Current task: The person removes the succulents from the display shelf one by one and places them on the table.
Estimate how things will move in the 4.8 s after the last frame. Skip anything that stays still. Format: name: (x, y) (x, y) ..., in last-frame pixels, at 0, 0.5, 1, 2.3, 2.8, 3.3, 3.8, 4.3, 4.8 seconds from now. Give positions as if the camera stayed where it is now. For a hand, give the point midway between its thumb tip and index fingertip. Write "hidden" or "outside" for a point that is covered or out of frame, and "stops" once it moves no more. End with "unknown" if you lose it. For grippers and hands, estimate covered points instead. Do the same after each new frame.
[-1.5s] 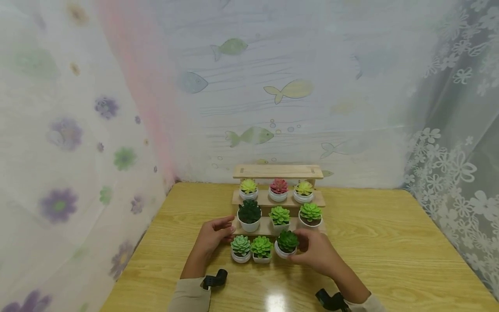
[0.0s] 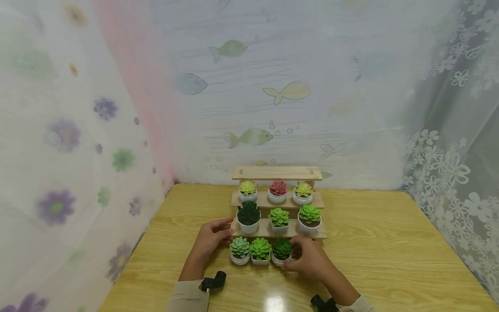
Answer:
left hand: (231, 224) (231, 224) (231, 224) (232, 224) (231, 224) (233, 234) (237, 246) stops
right hand: (282, 256) (281, 254) (281, 253) (287, 218) (299, 195) (312, 193) (318, 203) (312, 204) (310, 204)

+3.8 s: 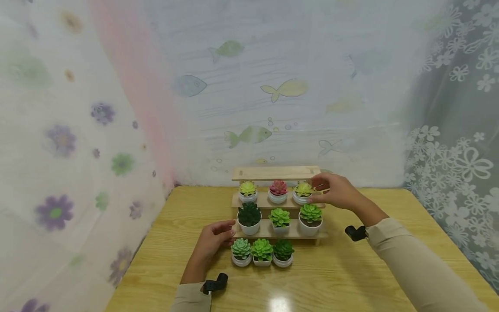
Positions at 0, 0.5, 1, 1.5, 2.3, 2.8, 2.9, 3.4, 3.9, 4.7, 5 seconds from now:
pink-tipped yellow succulent in white pot: (303, 193) (304, 193) (303, 193) (305, 191) (308, 187) (307, 192) (307, 193) (305, 206) (309, 224) (308, 244) (308, 247)
right hand: (307, 191) (302, 192) (300, 191) (302, 189) (305, 186) (304, 190) (303, 192) (303, 206) (307, 222) (305, 242) (306, 245)

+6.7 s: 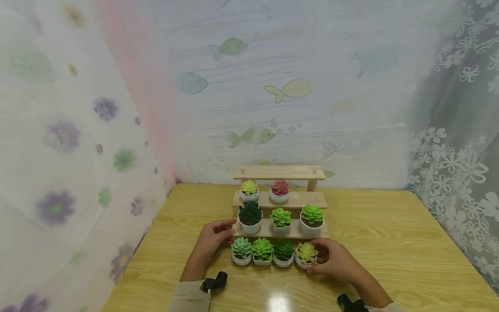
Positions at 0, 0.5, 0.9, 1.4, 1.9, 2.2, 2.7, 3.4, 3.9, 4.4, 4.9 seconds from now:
right hand: (304, 255) (304, 255) (305, 255) (308, 251) (306, 238) (296, 217) (287, 191) (278, 192) (276, 194) (276, 195) (279, 192)

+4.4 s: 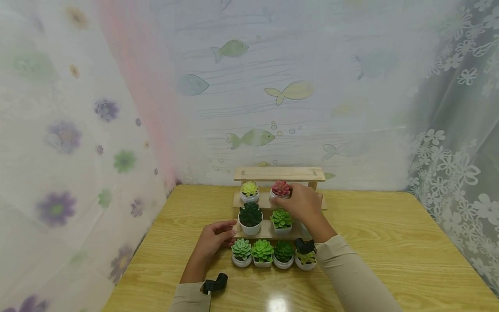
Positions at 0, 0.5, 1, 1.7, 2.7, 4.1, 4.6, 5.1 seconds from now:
red succulent in white pot: (281, 192) (285, 191) (287, 194) (294, 206) (325, 229) (331, 251) (328, 254) (328, 256)
right hand: (276, 196) (280, 193) (282, 196) (290, 207) (320, 228) (328, 251) (326, 256) (325, 258)

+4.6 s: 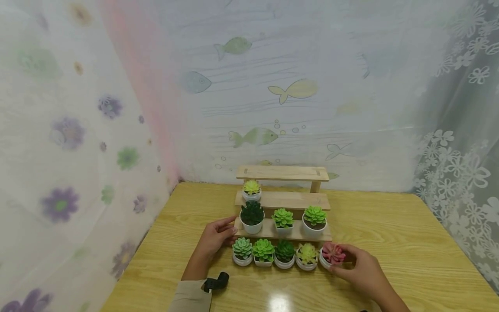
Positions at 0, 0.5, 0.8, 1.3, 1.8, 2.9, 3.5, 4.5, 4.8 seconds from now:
right hand: (329, 257) (328, 259) (327, 258) (328, 255) (329, 244) (298, 211) (277, 199) (257, 192) (253, 191)

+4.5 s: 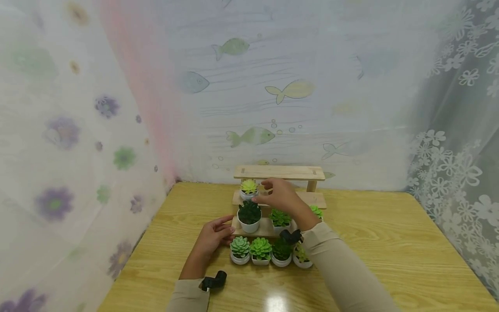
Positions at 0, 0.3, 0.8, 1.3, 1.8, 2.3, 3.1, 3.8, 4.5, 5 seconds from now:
yellow-green succulent in white pot: (249, 189) (249, 189) (249, 187) (248, 188) (248, 187) (251, 183) (253, 184) (251, 204) (245, 228) (239, 244)
right hand: (254, 191) (251, 190) (247, 188) (246, 188) (247, 187) (249, 182) (250, 184) (249, 203) (243, 227) (238, 243)

